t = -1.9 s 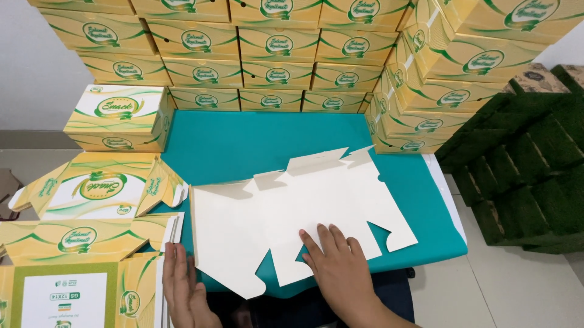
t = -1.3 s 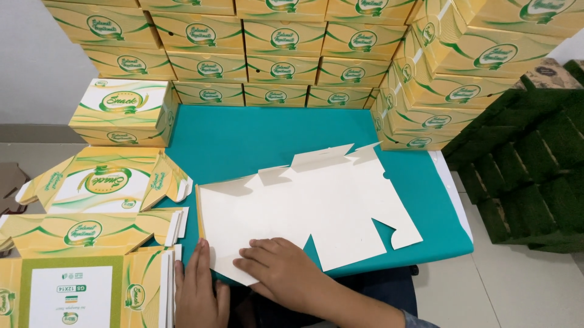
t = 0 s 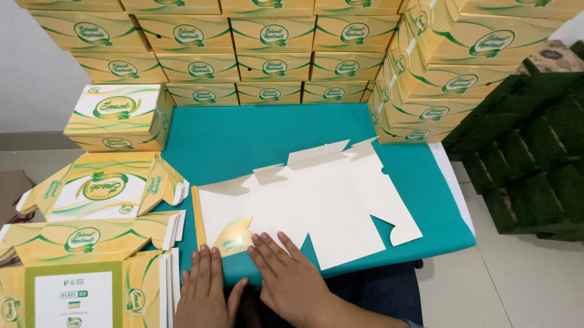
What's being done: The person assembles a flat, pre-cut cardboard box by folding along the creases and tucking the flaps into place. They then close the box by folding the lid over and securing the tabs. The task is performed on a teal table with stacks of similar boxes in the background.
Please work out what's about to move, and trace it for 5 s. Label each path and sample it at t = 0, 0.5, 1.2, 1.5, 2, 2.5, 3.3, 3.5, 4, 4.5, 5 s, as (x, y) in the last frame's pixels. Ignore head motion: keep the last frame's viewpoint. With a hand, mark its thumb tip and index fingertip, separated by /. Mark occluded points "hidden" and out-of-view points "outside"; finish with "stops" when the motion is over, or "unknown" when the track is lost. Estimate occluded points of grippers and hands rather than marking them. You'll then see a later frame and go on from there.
left hand: (246, 280)/(214, 250) (262, 274)/(234, 240) (272, 264)/(256, 231) (280, 266)/(266, 229) (281, 264)/(274, 230) (285, 262)/(270, 230) (285, 261)/(270, 229) (296, 260)/(289, 223) (311, 263)/(309, 229) (302, 254)/(304, 232) (312, 262)/(302, 229)
right hand: (262, 278)/(249, 247) (261, 279)/(248, 246) (295, 247)/(285, 236) (284, 226)/(283, 210) (284, 225)/(291, 187) (285, 268)/(270, 240) (304, 259)/(290, 236) (301, 262)/(292, 234) (325, 275)/(321, 235) (322, 225)/(328, 214) (312, 213)/(309, 195)

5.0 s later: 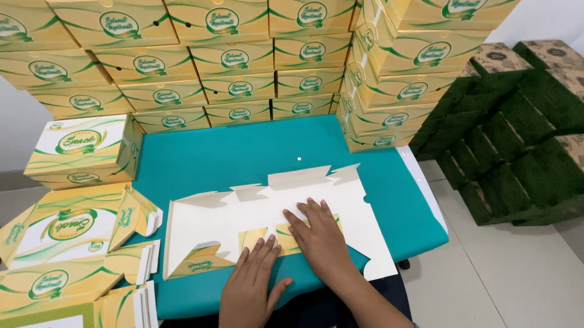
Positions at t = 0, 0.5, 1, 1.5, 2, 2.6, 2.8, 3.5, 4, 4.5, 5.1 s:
left hand: (292, 278)/(279, 246) (313, 291)/(284, 247) (309, 278)/(284, 246) (360, 267)/(342, 228) (378, 297)/(344, 228) (374, 293)/(356, 231) (373, 300)/(358, 232) (378, 301)/(337, 231) (310, 230)/(306, 225) (308, 238)/(312, 235) (311, 242)/(315, 234)
right hand: (290, 228)/(285, 211) (288, 278)/(282, 244) (326, 260)/(326, 232) (348, 283)/(341, 236) (366, 228)/(389, 194) (364, 228)/(363, 204) (363, 225)/(372, 196) (350, 203)/(332, 171) (333, 212)/(340, 214) (345, 233)/(348, 218) (331, 238)/(319, 230)

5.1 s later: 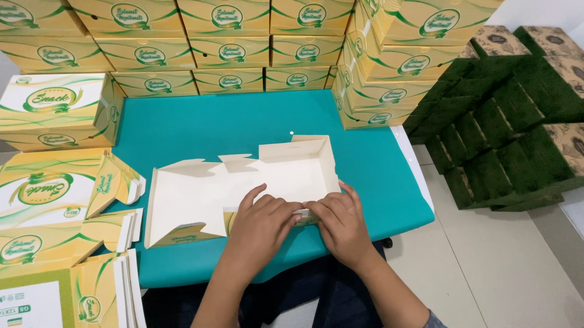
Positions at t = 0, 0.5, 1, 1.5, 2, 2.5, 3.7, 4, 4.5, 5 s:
yellow and white cardboard snack box: (260, 190) (258, 189) (256, 189) (258, 184) (265, 177) (271, 173) (264, 142) (263, 137) (271, 135) (272, 137)
left hand: (298, 215)/(302, 208) (244, 245)/(232, 229) (235, 232)/(227, 219) (265, 221)/(267, 209) (280, 215)/(291, 204) (295, 219)/(304, 206) (290, 212)/(268, 179) (278, 197)/(280, 175) (258, 185)/(254, 186) (254, 178)/(250, 181)
right hand: (318, 213)/(306, 203) (319, 210)/(309, 205) (319, 209)/(309, 205) (319, 211)/(309, 207) (318, 212)/(309, 207) (316, 213)/(309, 208) (303, 214)/(289, 205) (305, 169)/(287, 149) (303, 164)/(294, 165) (316, 164)/(309, 162)

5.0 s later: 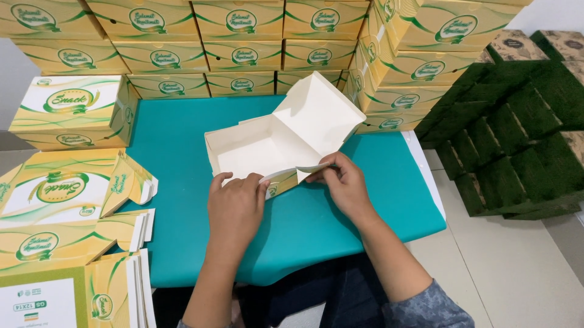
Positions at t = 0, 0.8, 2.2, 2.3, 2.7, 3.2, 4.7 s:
left hand: (265, 181)/(260, 184) (272, 189)/(267, 192) (248, 194)/(241, 194) (241, 193)/(234, 194) (255, 194)/(246, 197) (250, 193)/(242, 196) (249, 210)/(242, 195)
right hand: (326, 169)/(319, 167) (292, 184)/(290, 175) (281, 191)/(274, 185) (281, 191)/(274, 185) (280, 193)/(275, 186) (281, 192)/(276, 187) (291, 189)/(280, 187)

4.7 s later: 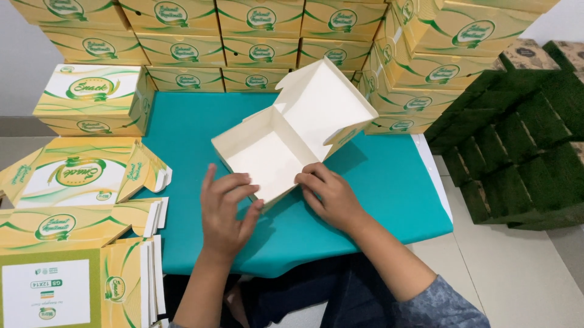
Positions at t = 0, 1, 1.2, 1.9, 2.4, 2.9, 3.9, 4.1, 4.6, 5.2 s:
yellow and white cardboard snack box: (290, 137) (282, 135) (281, 141) (278, 145) (279, 145) (278, 145) (278, 147) (278, 144) (279, 134) (279, 134)
left hand: (264, 200)/(257, 186) (231, 114)/(252, 112) (231, 122)/(253, 100) (251, 131)/(247, 109) (249, 131)/(246, 109) (247, 129)/(242, 101) (252, 136)/(239, 104) (250, 135)/(236, 98) (246, 129)/(239, 100) (248, 131)/(241, 102)
right hand: (302, 184)/(292, 181) (333, 93)/(317, 86) (319, 127)/(322, 92) (316, 143)/(315, 103) (318, 147)/(312, 105) (322, 151)/(315, 107) (323, 151)/(314, 109) (316, 148)/(309, 107) (312, 136)/(307, 104) (313, 132)/(307, 107)

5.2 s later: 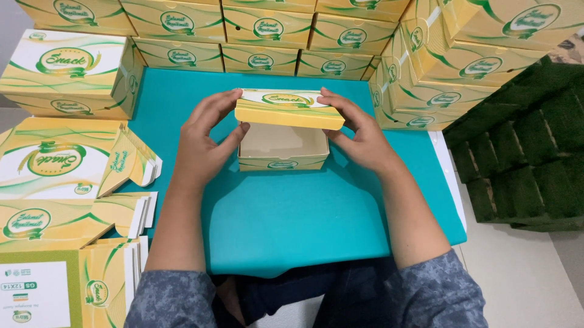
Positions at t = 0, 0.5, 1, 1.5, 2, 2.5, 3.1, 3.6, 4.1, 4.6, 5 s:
left hand: (249, 126)/(242, 91) (242, 121)/(237, 87) (243, 119)/(236, 81) (227, 129)/(235, 85) (229, 128)/(237, 86) (229, 126)/(232, 82) (234, 125)/(229, 86) (242, 124)/(241, 93) (242, 134)/(246, 97) (242, 141)/(247, 92) (240, 139)/(254, 93)
right hand: (324, 129)/(319, 100) (322, 131)/(318, 101) (321, 132)/(316, 101) (321, 132)/(316, 100) (323, 133)/(314, 102) (318, 128)/(314, 95) (335, 115)/(322, 97) stops

